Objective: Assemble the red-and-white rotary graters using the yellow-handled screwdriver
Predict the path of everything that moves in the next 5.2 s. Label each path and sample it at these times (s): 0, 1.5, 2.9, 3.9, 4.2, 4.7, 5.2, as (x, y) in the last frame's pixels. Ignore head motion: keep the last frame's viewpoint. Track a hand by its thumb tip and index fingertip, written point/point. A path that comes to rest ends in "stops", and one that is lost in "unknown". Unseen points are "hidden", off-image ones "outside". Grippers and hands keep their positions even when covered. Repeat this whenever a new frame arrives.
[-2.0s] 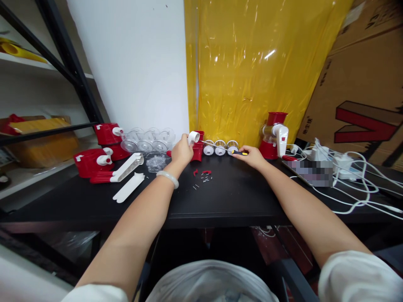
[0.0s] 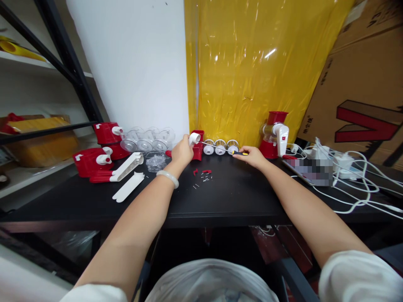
right hand: (233, 157)/(239, 156) (238, 153)/(237, 154) (249, 146)/(249, 141) (249, 147)/(249, 143) (246, 142)/(249, 142) (251, 137)/(249, 142) (250, 148)/(248, 142)

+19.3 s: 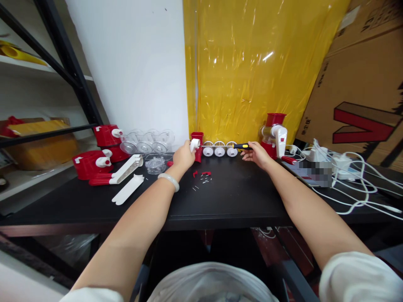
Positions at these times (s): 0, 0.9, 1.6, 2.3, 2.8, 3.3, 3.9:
right hand: (247, 142)/(248, 145) (247, 141)/(250, 150) (252, 142)/(251, 145) (251, 138)/(251, 148) (255, 141)/(248, 147) (253, 138)/(251, 147) (256, 142)/(248, 150)

